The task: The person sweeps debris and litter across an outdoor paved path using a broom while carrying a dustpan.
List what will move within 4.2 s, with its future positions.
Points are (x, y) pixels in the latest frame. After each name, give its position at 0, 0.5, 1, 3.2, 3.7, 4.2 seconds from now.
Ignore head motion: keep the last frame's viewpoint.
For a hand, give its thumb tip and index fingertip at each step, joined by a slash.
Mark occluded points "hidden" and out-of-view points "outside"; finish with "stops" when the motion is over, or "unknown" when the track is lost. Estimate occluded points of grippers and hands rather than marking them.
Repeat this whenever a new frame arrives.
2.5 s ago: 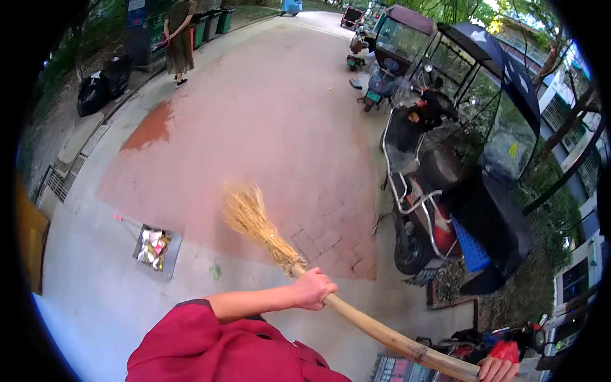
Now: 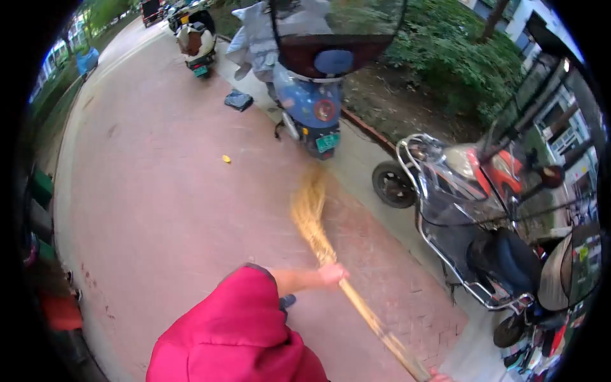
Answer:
straw broom with bamboo handle: (339, 277) (223, 194) (163, 138) (124, 130) (137, 160) (118, 170)

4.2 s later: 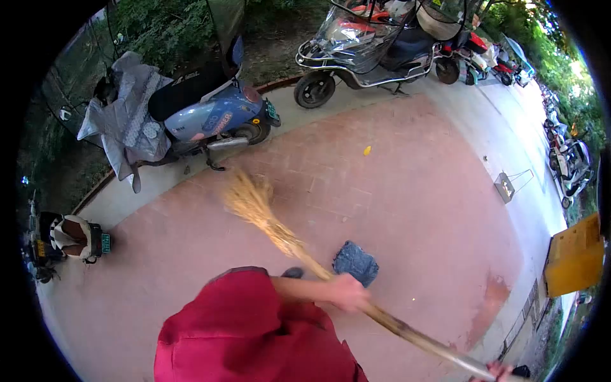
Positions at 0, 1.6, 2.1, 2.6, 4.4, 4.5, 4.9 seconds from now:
straw broom with bamboo handle: (329, 277) (462, 236) (490, 313) (513, 294) hidden (543, 189) (538, 173)
left hand: (353, 304)/(358, 298) (449, 262)/(451, 260) (490, 323)/(489, 320) (510, 301)/(509, 297) unknown
right hand: (505, 374)/(505, 367) (508, 337)/(507, 341) (546, 345)/(542, 345) (563, 276)/(561, 278) unknown

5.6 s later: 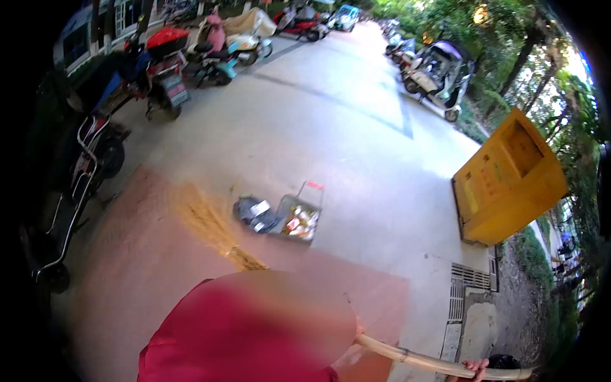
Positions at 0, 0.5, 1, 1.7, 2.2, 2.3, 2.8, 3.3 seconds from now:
straw broom with bamboo handle: (315, 315) (401, 207) (424, 159) (401, 114) (377, 92) (376, 88) (369, 79) (354, 72)
left hand: (353, 339)/(352, 334) (417, 220)/(415, 215) (430, 176)/(427, 174) (386, 124)/(386, 123) (396, 87)/(395, 86) (397, 80)/(396, 80) (387, 66)/(384, 66) (325, 118)/(323, 119)
right hand: (484, 371)/(484, 365) (507, 255)/(504, 255) (500, 150)/(499, 153) (444, 108)/(444, 109) (417, 78)/(416, 80) (394, 79)/(391, 82) (367, 84)/(366, 90) (349, 69)/(347, 76)

